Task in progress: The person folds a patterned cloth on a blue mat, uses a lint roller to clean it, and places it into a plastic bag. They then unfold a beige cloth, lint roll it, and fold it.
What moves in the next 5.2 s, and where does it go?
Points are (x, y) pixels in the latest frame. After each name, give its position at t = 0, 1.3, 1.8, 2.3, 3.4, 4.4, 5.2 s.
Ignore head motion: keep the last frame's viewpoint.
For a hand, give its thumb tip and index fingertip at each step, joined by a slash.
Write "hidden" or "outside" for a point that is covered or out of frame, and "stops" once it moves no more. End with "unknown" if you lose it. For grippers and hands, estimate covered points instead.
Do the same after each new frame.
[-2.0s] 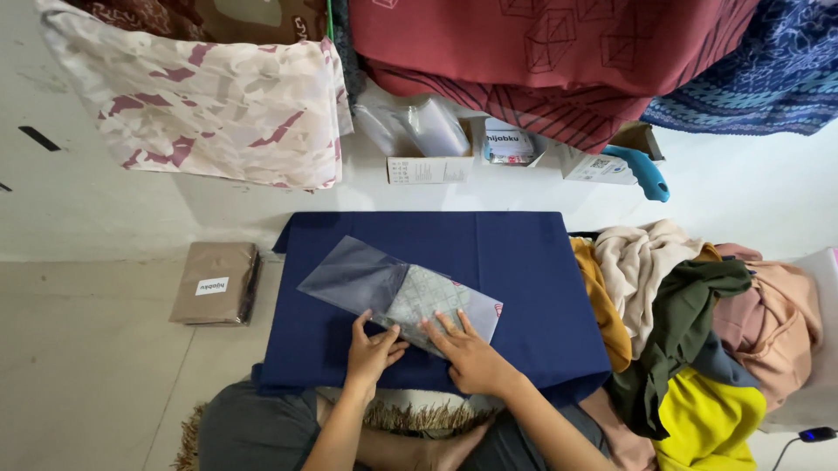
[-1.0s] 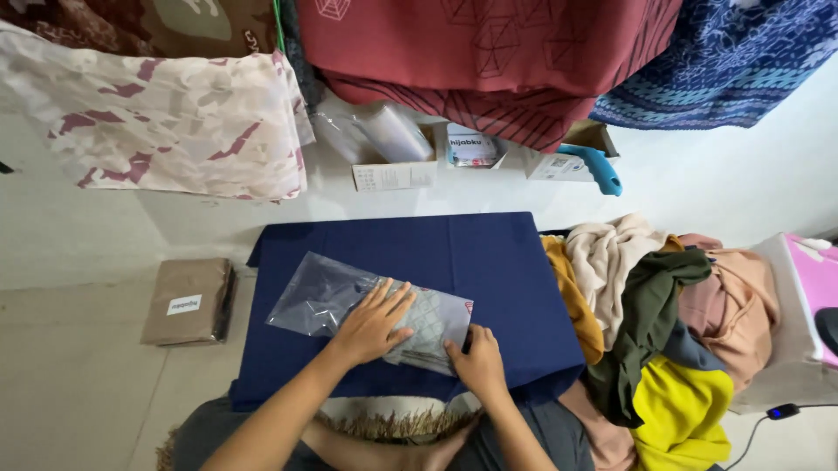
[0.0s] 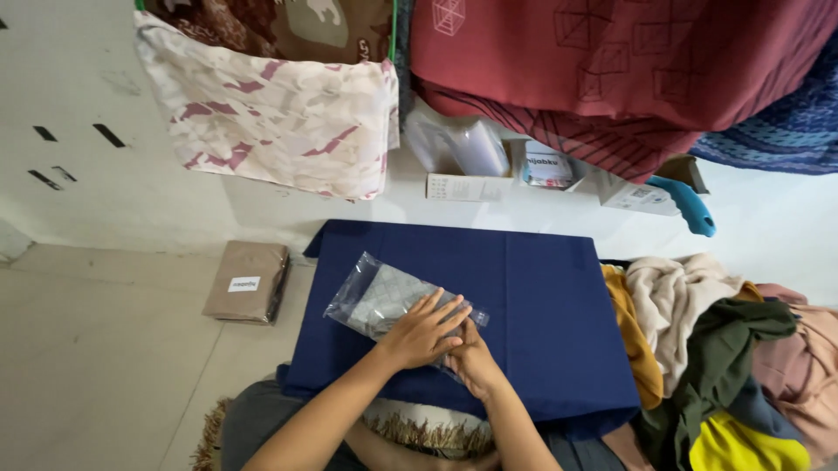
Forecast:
grey floral patterned cloth: (403, 311) (399, 316) (418, 319) (417, 321) (462, 303) (457, 306) (463, 314)
clear plastic bag: (403, 314) (413, 318) (436, 319) (434, 322) (480, 306) (476, 310) (480, 314)
left hand: (462, 342)/(467, 307) (390, 304)/(389, 279) (413, 315)/(404, 287) (412, 318)/(403, 290) (445, 353)/(445, 335) (456, 308)/(443, 278) (458, 310)/(444, 280)
right hand: (453, 351)/(454, 314) (450, 343)/(462, 319) (428, 316)/(438, 286) (422, 322)/(434, 291) (541, 363)/(525, 346) (461, 308)/(488, 284) (560, 185)/(557, 173)

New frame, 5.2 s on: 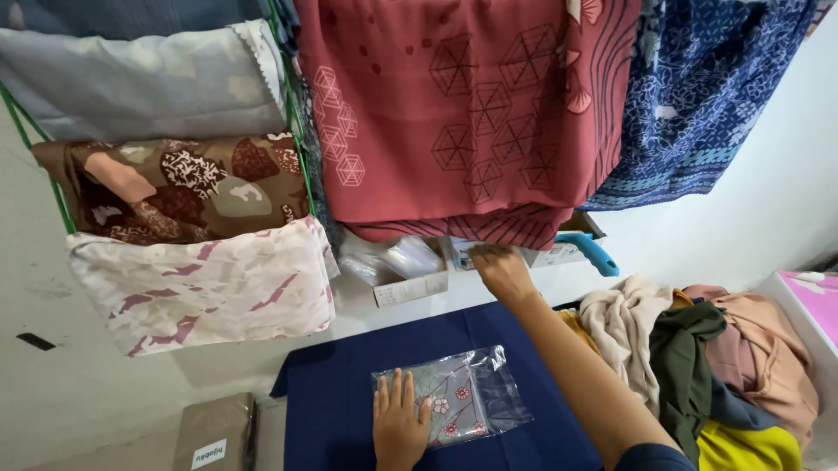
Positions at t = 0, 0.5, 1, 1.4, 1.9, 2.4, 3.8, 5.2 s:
grey floral patterned cloth: (435, 404) (432, 407) (430, 400) (419, 422) (418, 425) (417, 431) (409, 437) (407, 436)
clear plastic bag: (450, 399) (450, 402) (445, 397) (433, 419) (430, 422) (430, 429) (415, 436) (412, 434)
white hijabku label card: hidden hidden (533, 380) (518, 393) (499, 399) (473, 417) (421, 430) (411, 435)
left hand: (429, 402)/(407, 376) (427, 405)/(406, 377) (423, 401)/(403, 374) (409, 420)/(392, 390) (406, 421)/(391, 396) (424, 419)/(411, 389) (399, 434)/(383, 405) (400, 431)/(386, 406)
right hand: (479, 262)/(474, 252) (488, 255)/(490, 251) (529, 392)/(536, 395) (524, 402)/(522, 387) (505, 402)/(503, 388) (479, 415)/(476, 401) (441, 427)/(436, 428) (439, 426)/(428, 422)

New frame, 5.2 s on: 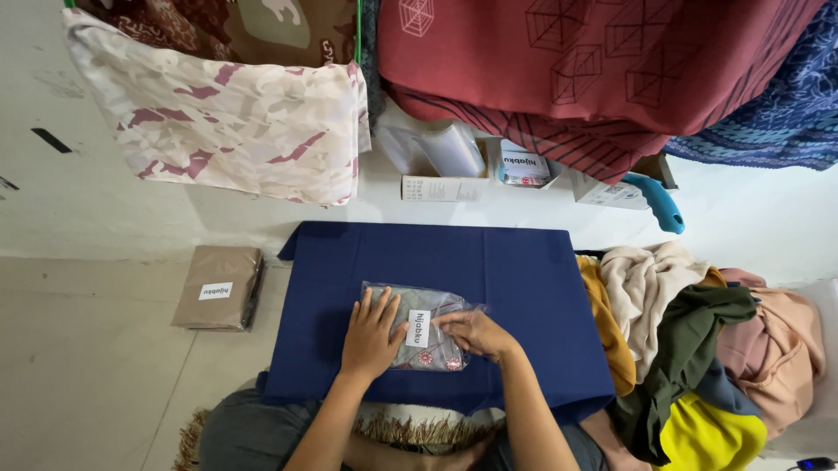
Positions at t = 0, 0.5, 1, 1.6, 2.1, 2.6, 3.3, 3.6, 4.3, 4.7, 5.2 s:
grey floral patterned cloth: (414, 328) (415, 328) (414, 328) (413, 326) (424, 330) (460, 289) (474, 252) (456, 301) (449, 303) (449, 303) (455, 307)
clear plastic bag: (419, 328) (420, 328) (420, 328) (432, 327) (441, 330) (481, 280) (474, 252) (453, 321) (449, 307) stops
white hijabku label card: (418, 328) (417, 328) (416, 329) (420, 330) (424, 330) (462, 294) hidden hidden hidden hidden hidden
left hand: (408, 323)/(399, 297) (409, 323)/(399, 297) (409, 324)/(400, 298) (435, 324)/(426, 293) (467, 302)/(460, 291) (476, 253)/(473, 245) (436, 253)/(419, 245) (416, 355)/(416, 352) (409, 345)/(405, 338) (403, 347)/(396, 329) (466, 299)/(459, 270)
right hand: (446, 328)/(436, 321) (446, 328)/(434, 322) (448, 329)/(437, 322) (503, 350)/(514, 318) (518, 357)/(527, 338) (506, 304)/(524, 272) (512, 267)/(515, 263) (479, 357)/(478, 354) (488, 351)/(487, 349) (482, 338)/(484, 349) (483, 340)/(486, 351)

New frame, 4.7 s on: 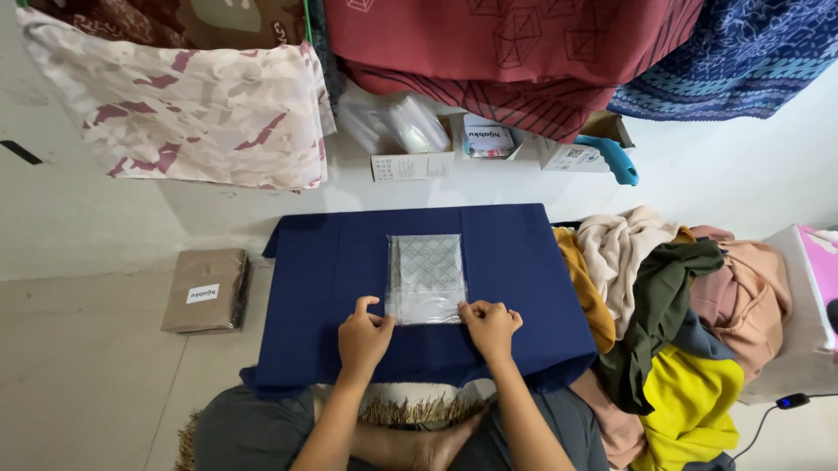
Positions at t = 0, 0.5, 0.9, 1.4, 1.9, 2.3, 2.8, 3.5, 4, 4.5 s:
left hand: (385, 322)/(378, 305) (442, 270)/(433, 244) (425, 272)/(421, 242) (421, 268)/(423, 237) (422, 267)/(423, 239) (422, 266)/(423, 240) (422, 267)/(423, 240) (421, 265)/(422, 240) (421, 266)/(422, 240) (408, 259)/(403, 244)
right hand: (462, 307)/(465, 318) (463, 309)/(467, 319) (427, 266)/(434, 247) (422, 260)/(429, 240) stops

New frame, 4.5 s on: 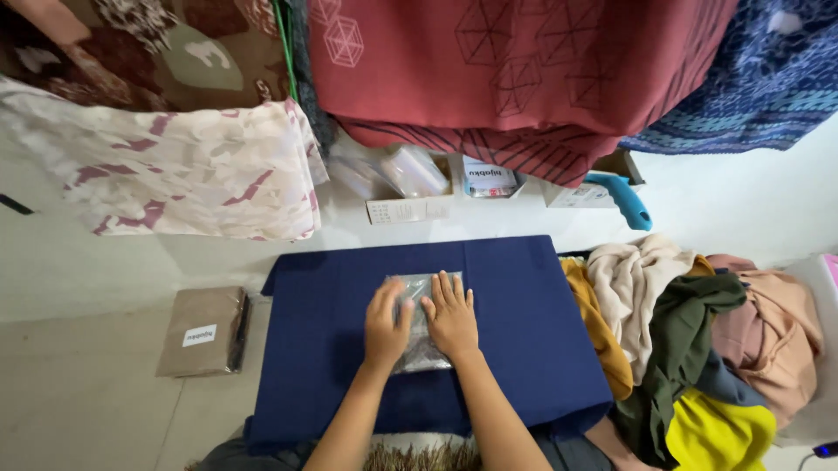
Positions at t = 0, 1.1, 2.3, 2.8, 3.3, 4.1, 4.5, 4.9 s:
grey floral patterned cloth: (423, 322) (446, 339) (434, 335) (435, 333) (433, 331) (422, 349) (308, 341) (170, 329)
clear plastic bag: (423, 322) (446, 336) (434, 335) (435, 333) (433, 331) (422, 349) (308, 341) (170, 329)
white hijabku label card: hidden (462, 367) (443, 369) (444, 367) (440, 360) (448, 361) (343, 321) (171, 298)
left hand: (411, 300)/(406, 283) (428, 312)/(402, 271) (436, 314)/(419, 291) (436, 314)/(421, 290) (432, 314)/(420, 288) (418, 320)/(412, 302) (268, 342)/(270, 322) (152, 353)/(149, 348)
right hand: (424, 300)/(434, 278) (482, 293)/(485, 286) (437, 317)/(443, 290) (438, 313)/(444, 289) (440, 316)/(440, 288) (504, 304)/(499, 285) (507, 303)/(494, 292) (504, 295)/(488, 290)

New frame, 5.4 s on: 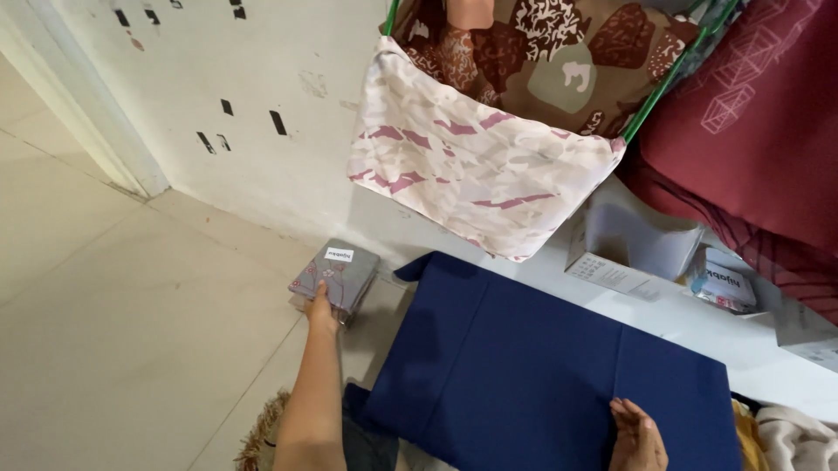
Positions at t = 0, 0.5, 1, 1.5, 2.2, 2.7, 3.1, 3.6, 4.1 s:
left hand: (321, 283)/(320, 282) (320, 285)/(326, 282) (321, 295)/(316, 301) (318, 301)/(315, 305) (318, 305)/(311, 307) (376, 294)/(374, 286) (504, 405)/(505, 379) outside/(550, 450) outside/(570, 445)
right hand: (650, 419)/(628, 403) (652, 414)/(629, 398) (654, 416)/(630, 401) (651, 415)/(629, 400) (651, 417)/(628, 400) (642, 415)/(622, 399) (630, 422)/(622, 407) outside outside

